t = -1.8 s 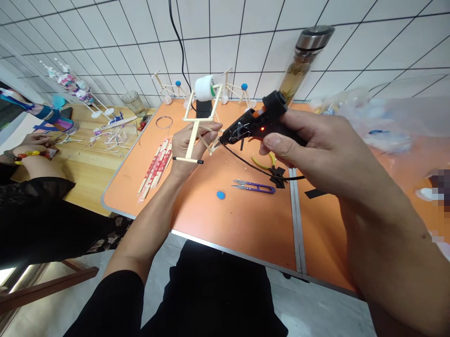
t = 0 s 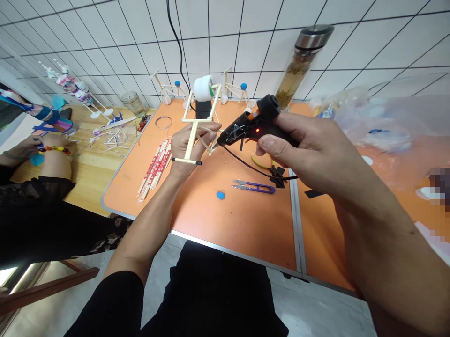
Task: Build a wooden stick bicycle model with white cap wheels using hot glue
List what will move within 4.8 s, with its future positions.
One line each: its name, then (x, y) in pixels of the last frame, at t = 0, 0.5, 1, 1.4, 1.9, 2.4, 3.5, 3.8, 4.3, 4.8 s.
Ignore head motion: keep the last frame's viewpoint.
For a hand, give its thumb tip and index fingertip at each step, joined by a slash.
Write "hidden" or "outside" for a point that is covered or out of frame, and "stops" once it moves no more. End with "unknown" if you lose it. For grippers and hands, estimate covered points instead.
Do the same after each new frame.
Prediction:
black hot glue gun: (252, 122) (254, 119) (254, 120) (253, 119) (250, 122) (250, 122) (258, 116) (258, 119) (263, 149) (229, 171)
wooden stick bicycle model with white wheels: (198, 122) (197, 121) (198, 120) (196, 119) (197, 119) (197, 119) (199, 112) (201, 112) (210, 113) (219, 117)
left hand: (215, 135)/(218, 129) (216, 134)/(218, 128) (215, 134)/(217, 128) (214, 134)/(217, 128) (214, 133)/(217, 128) (215, 133)/(217, 128) (209, 124)/(205, 134) (205, 122)/(207, 131) (204, 128)/(210, 129) (207, 132)/(212, 131)
right hand: (260, 139)/(256, 144) (262, 138)/(259, 144) (263, 138)/(259, 143) (262, 138)/(259, 146) (258, 141)/(256, 147) (259, 141)/(257, 146) (258, 135)/(248, 132) (257, 139)/(250, 122) (260, 167)/(261, 144) (242, 180)/(230, 164)

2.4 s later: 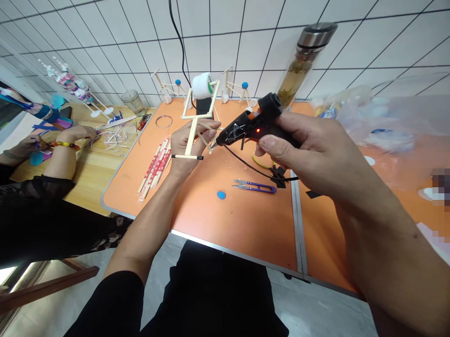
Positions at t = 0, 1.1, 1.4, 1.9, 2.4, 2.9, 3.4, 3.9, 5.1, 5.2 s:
black hot glue gun: (252, 121) (261, 115) (260, 118) (265, 149) (230, 171) (222, 169) (235, 165) stops
wooden stick bicycle model with white wheels: (198, 118) (200, 110) (202, 111) (211, 112) (220, 116) (223, 118) (225, 118) (228, 120) (230, 123) (230, 123)
left hand: (216, 132)/(218, 127) (210, 123)/(206, 133) (206, 121)/(208, 130) (205, 128)/(211, 128) (208, 131)/(213, 131) (207, 133)/(214, 132) (209, 132)/(217, 130) (209, 133)/(218, 135) stops
right hand: (262, 140)/(259, 146) (261, 134)/(250, 131) (259, 138)/(252, 121) (262, 167)/(263, 143) (243, 180)/(231, 163) (240, 178)/(226, 165) (246, 178)/(234, 160) stops

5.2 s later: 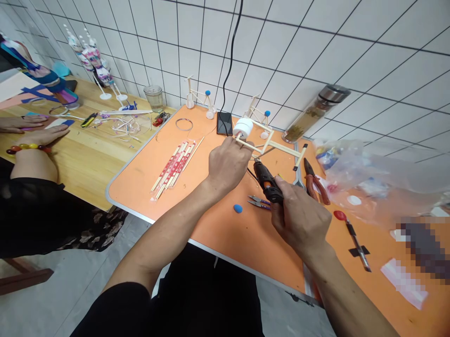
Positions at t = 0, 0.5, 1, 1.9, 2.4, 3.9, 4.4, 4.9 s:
black hot glue gun: (268, 182) (270, 183) (271, 184) (282, 183) (278, 182) (268, 182) (270, 182) (272, 183)
wooden stick bicycle model with white wheels: (266, 143) (265, 143) (264, 143) (253, 134) (256, 136) (262, 141) stops
right hand: (277, 195)/(275, 177) (278, 195)/(276, 178) (281, 195)/(278, 178) (282, 194)/(292, 175) (282, 194)/(284, 178) (275, 194)/(276, 176) (277, 194)/(276, 178) (279, 195)/(280, 177)

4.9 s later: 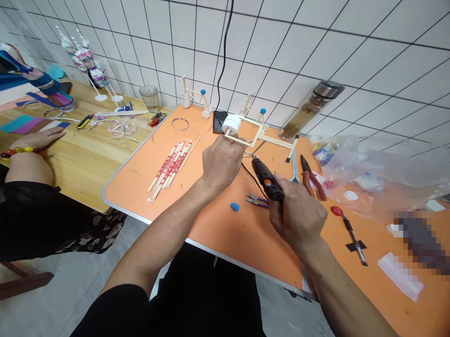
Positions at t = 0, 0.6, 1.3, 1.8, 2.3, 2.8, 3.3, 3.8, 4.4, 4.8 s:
black hot glue gun: (267, 180) (278, 177) (319, 152) (292, 151) stops
wooden stick bicycle model with white wheels: (255, 138) (244, 131) (227, 128) (226, 135) (228, 138) (227, 140) (224, 144) (221, 149) (226, 148) (228, 147)
left hand: (239, 145)/(241, 149) (238, 142)/(238, 147) (234, 134)/(229, 144) (233, 133)/(225, 140) (239, 136)/(226, 143) (241, 139)/(227, 145) (233, 145)/(226, 150) (230, 148)/(223, 152) (234, 152)/(228, 153) (236, 154)/(230, 154)
right hand: (274, 192)/(274, 174) (279, 190)/(285, 172) (321, 149)/(320, 159) (294, 151)/(294, 149) (294, 155)/(301, 150) (299, 174)/(297, 163) (292, 179)/(284, 171) stops

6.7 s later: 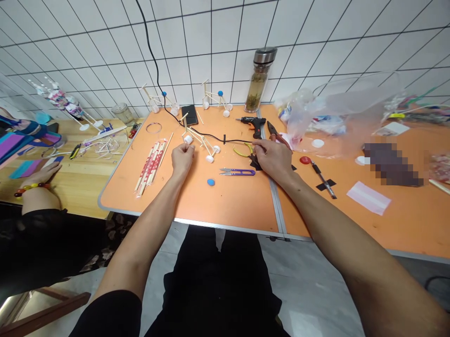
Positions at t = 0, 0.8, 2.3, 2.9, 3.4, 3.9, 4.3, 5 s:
small blue disc: (210, 182) (210, 182) (211, 183) (227, 159) (233, 155) (230, 155) stops
left hand: (194, 146)/(190, 152) (209, 138)/(202, 155) (208, 190)/(216, 180) (237, 163)/(226, 157) (233, 151)/(235, 156) (231, 152)/(233, 156) stops
right hand: (257, 146)/(250, 144) (257, 146)/(250, 145) (244, 152)/(237, 153) (228, 163)/(221, 152) (230, 159)/(228, 153) (228, 159)/(228, 152) stops

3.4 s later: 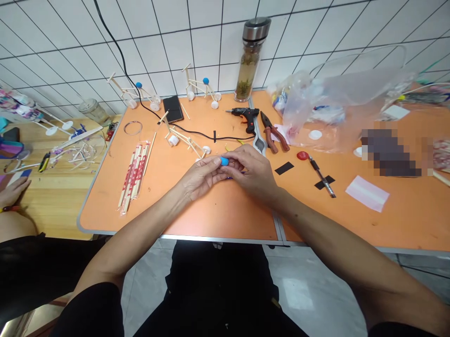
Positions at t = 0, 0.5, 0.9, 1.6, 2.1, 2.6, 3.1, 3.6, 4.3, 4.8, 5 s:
left hand: (225, 158)/(227, 161) (222, 158)/(225, 161) (223, 159)/(225, 164) (221, 160)/(226, 162) (222, 158)/(220, 165) (221, 159)/(222, 165) (222, 157)/(221, 161) (220, 160)/(218, 158) (223, 159)/(224, 161) stops
right hand: (222, 165)/(219, 159) (219, 167)/(219, 158) (217, 169)/(218, 160) (218, 167)/(219, 159) (215, 171)/(217, 162) (216, 171)/(217, 161) (219, 166)/(218, 158) stops

